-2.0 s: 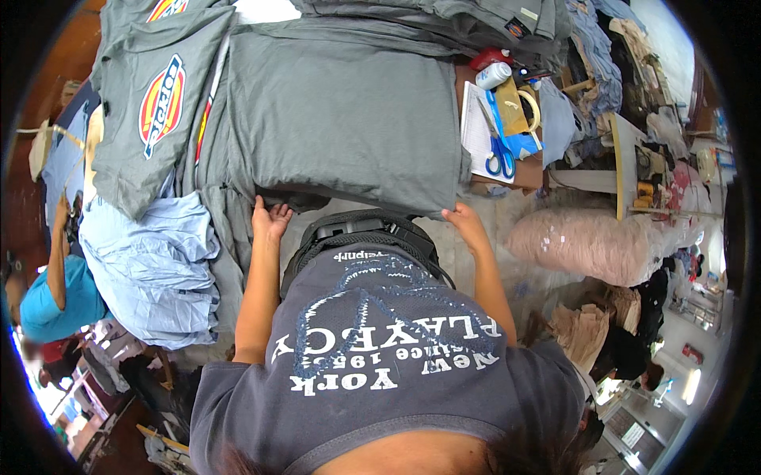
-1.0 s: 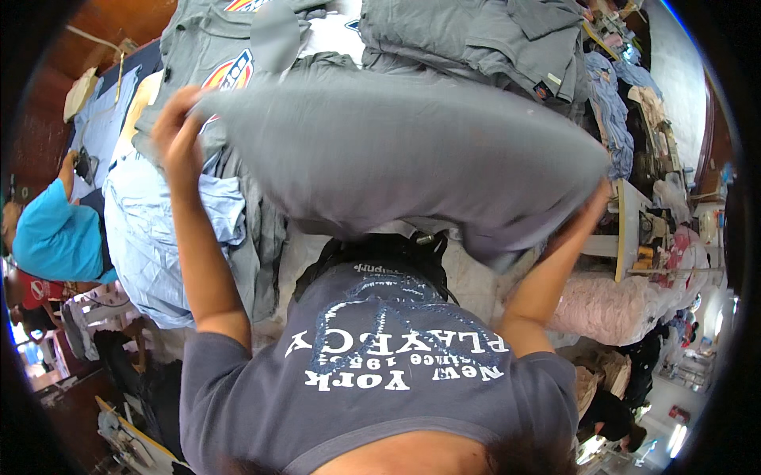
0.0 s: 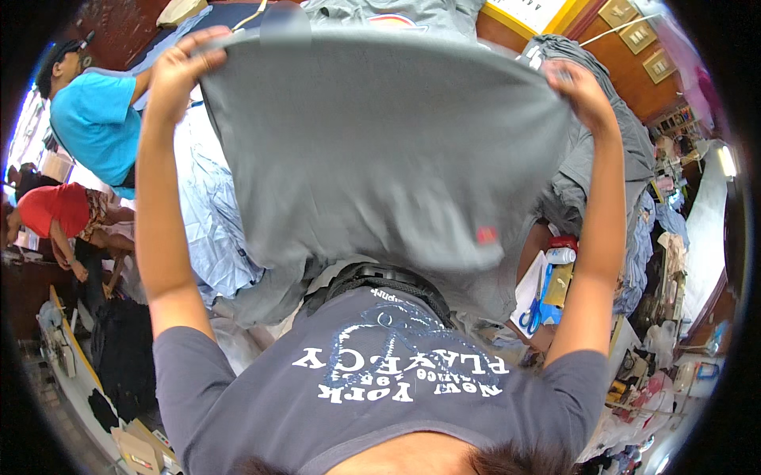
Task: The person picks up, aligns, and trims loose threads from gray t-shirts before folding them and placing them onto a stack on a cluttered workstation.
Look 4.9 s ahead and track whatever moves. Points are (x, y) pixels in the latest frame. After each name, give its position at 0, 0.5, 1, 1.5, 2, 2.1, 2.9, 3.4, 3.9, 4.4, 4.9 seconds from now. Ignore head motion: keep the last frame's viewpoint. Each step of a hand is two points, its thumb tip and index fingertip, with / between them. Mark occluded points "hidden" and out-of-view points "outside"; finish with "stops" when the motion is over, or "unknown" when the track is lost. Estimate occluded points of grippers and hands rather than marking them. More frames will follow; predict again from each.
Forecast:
gray Dickies t-shirt: (380, 131) (318, 29) (335, 92) stops
gray Dickies t-shirt: (428, 207) (428, 207) (428, 207) (454, 227) (453, 235) (451, 233) (448, 229) (452, 237) (473, 262) (472, 215) (450, 224)
left hand: (225, 57)/(228, 36) (216, 106)/(217, 90) (346, 191)/(344, 176) (355, 204)/(345, 197) (356, 197)/(348, 198) (356, 197)/(347, 198) (346, 211)/(335, 207) (343, 224)/(334, 215) (304, 121)/(309, 119) (414, 129)/(426, 113) (353, 212)/(357, 204)
right hand: (551, 80)/(545, 71) (449, 11)/(445, 4) (490, 185)/(491, 178) (496, 298)/(509, 298) (495, 296)/(507, 297) (488, 279)/(500, 282) (494, 272)/(497, 276) (509, 325)/(508, 331) (579, 315)/(574, 314) (530, 243)/(539, 236) (504, 300)/(510, 286)

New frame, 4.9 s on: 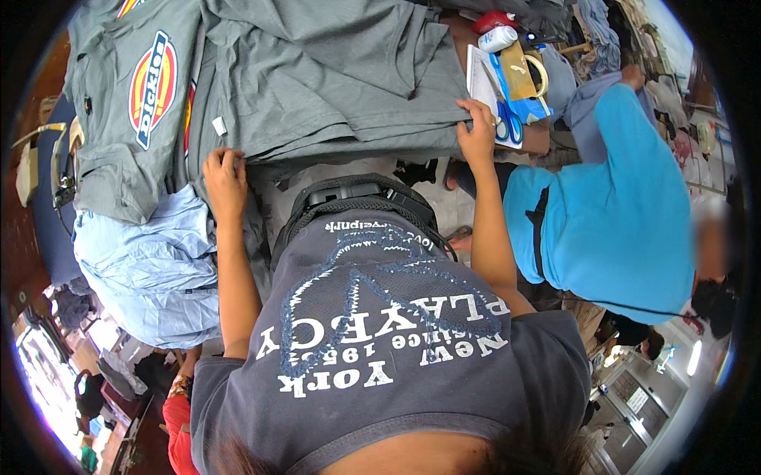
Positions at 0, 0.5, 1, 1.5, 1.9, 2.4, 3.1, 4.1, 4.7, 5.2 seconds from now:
gray Dickies t-shirt: (339, 89) (334, 95) (336, 94) (343, 88) (330, 77) (318, 73) (311, 76) (336, 65) (356, 47) (311, 111)
left hand: (241, 161)/(237, 152) (210, 180)/(208, 159) (210, 179)/(208, 157) (214, 172)/(215, 164) (200, 119)/(190, 112) (199, 119)/(194, 112) (197, 120)/(197, 110) (265, 111)/(261, 105) (366, 134)/(352, 132) (298, 126)/(300, 132)
right hand: (465, 123)/(462, 105) (468, 136)/(460, 125) (460, 22)/(467, 6) (476, 129)/(464, 122) (465, 107)/(463, 97) (467, 85)/(468, 88) (468, 84)/(470, 86) (404, 89)/(414, 79) unknown

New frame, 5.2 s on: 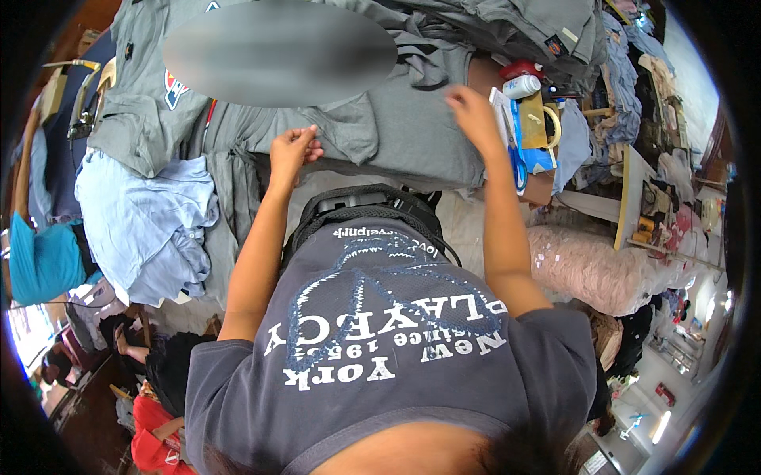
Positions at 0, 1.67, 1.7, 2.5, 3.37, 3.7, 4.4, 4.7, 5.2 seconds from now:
gray Dickies t-shirt: (333, 116) (349, 86) (348, 86) (311, 77) (308, 70) (306, 70) stops
blue-handled scissors: (516, 157) (389, 156) (388, 157) (378, 153) (360, 143) (356, 144) (349, 141) (344, 137) (342, 135)
left hand: (317, 128)/(317, 135) (343, 137)/(338, 131) (343, 137)/(338, 130) (336, 134)/(334, 131) (328, 131)/(324, 127) (328, 130)/(322, 127) (316, 126)/(312, 122) (321, 129)/(316, 118) (320, 128)/(311, 121)
right hand: (452, 100)/(451, 96) (398, 178)/(403, 148) (397, 178)/(403, 146) (391, 180)/(399, 149) (373, 172)/(384, 138) (372, 171)/(380, 139) (365, 168)/(373, 137) (362, 169)/(370, 134) (360, 166)/(367, 130)

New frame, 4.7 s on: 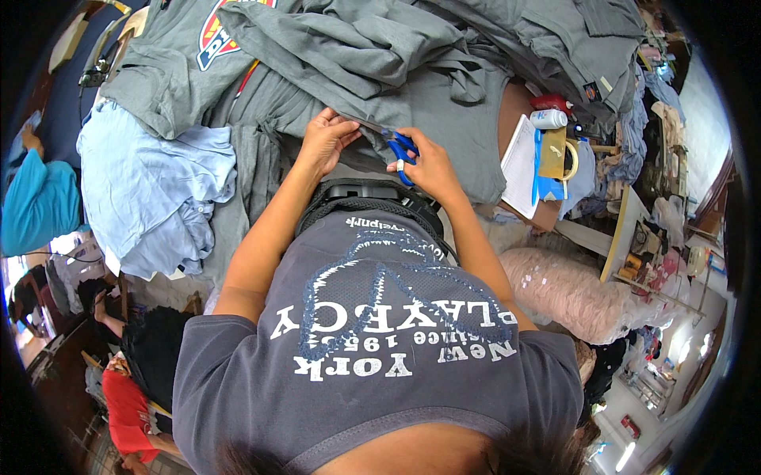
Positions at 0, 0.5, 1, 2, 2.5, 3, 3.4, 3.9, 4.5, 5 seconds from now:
gray Dickies t-shirt: (351, 57) (350, 58) (350, 57) (351, 51) (350, 48) (347, 48) (350, 47) (355, 33) (423, 84) (395, 61)
blue-handled scissors: (392, 137) (390, 134) (393, 136) (378, 124) (374, 117) (364, 112) (378, 126) (529, 173) (534, 186) (542, 206)
left hand: (356, 122)/(352, 110) (357, 121)/(347, 112) (352, 116)/(348, 109) (343, 112)/(342, 105) (337, 106)/(337, 96) (339, 107)/(338, 96) (330, 100)/(330, 94) (388, 69)/(386, 57) (387, 107)/(388, 83) (419, 69)/(412, 54)
right hand: (391, 169)/(405, 136) (390, 166)/(402, 132) (392, 166)/(404, 133) (380, 155)/(393, 124) (372, 146)/(385, 115) (364, 141)/(379, 108) (382, 154)/(396, 124) (527, 186)/(538, 174) (501, 144)/(512, 117) (393, 147)/(394, 111)

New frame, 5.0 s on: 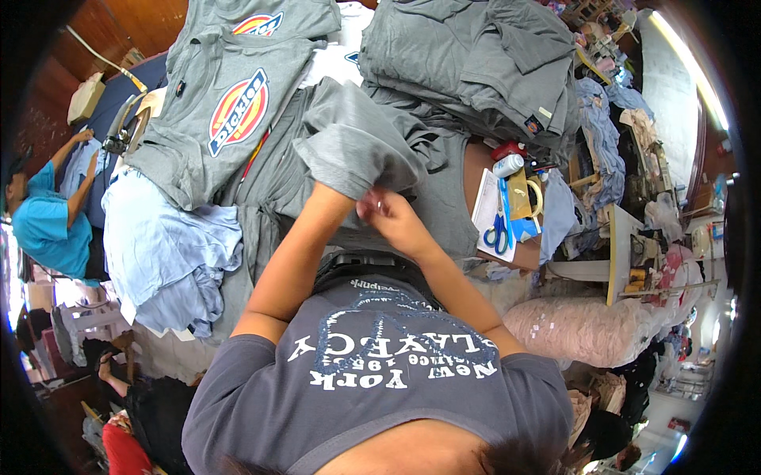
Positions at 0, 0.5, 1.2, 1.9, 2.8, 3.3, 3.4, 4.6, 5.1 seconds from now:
gray Dickies t-shirt: (357, 145) (352, 163) (368, 198) (353, 277) (382, 228) (380, 162) (388, 165) (302, 67) (377, 152)
left hand: (377, 147)/(371, 136) (343, 171)/(333, 148) (293, 181)/(300, 164) (281, 217)/(294, 196) (222, 225)/(249, 202) (292, 144)/(286, 131) (317, 217)/(317, 210) (115, 32)/(113, 23) (122, 7)/(121, 6)
right hand: (362, 215)/(360, 186) (381, 164)/(377, 144) (421, 216)/(402, 198) (421, 301)/(396, 283) (567, 253)/(569, 230) (479, 194)/(475, 187) (488, 223)/(482, 212) unknown

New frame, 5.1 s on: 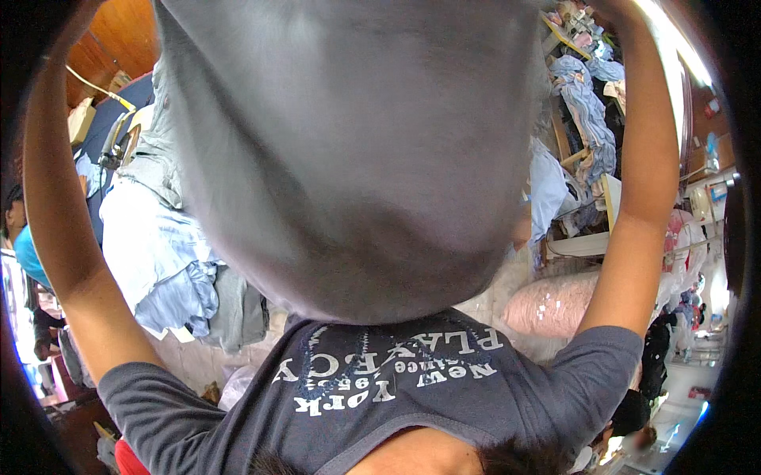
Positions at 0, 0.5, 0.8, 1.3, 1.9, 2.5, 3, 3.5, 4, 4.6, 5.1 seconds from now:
gray Dickies t-shirt: (357, 142) (351, 47) (356, 154) (348, 171) (348, 174) (355, 174) (350, 176) (353, 175) (358, 170) stops
left hand: (111, 26)/(110, 25) (102, 79)/(104, 71) (240, 202)/(236, 194) (253, 209)/(248, 192) (241, 216)/(231, 191) (234, 216)/(221, 192) (231, 218)/(217, 197) (230, 217)/(218, 197) (252, 178)/(243, 172) (253, 183)/(247, 181) (251, 182)/(246, 178)

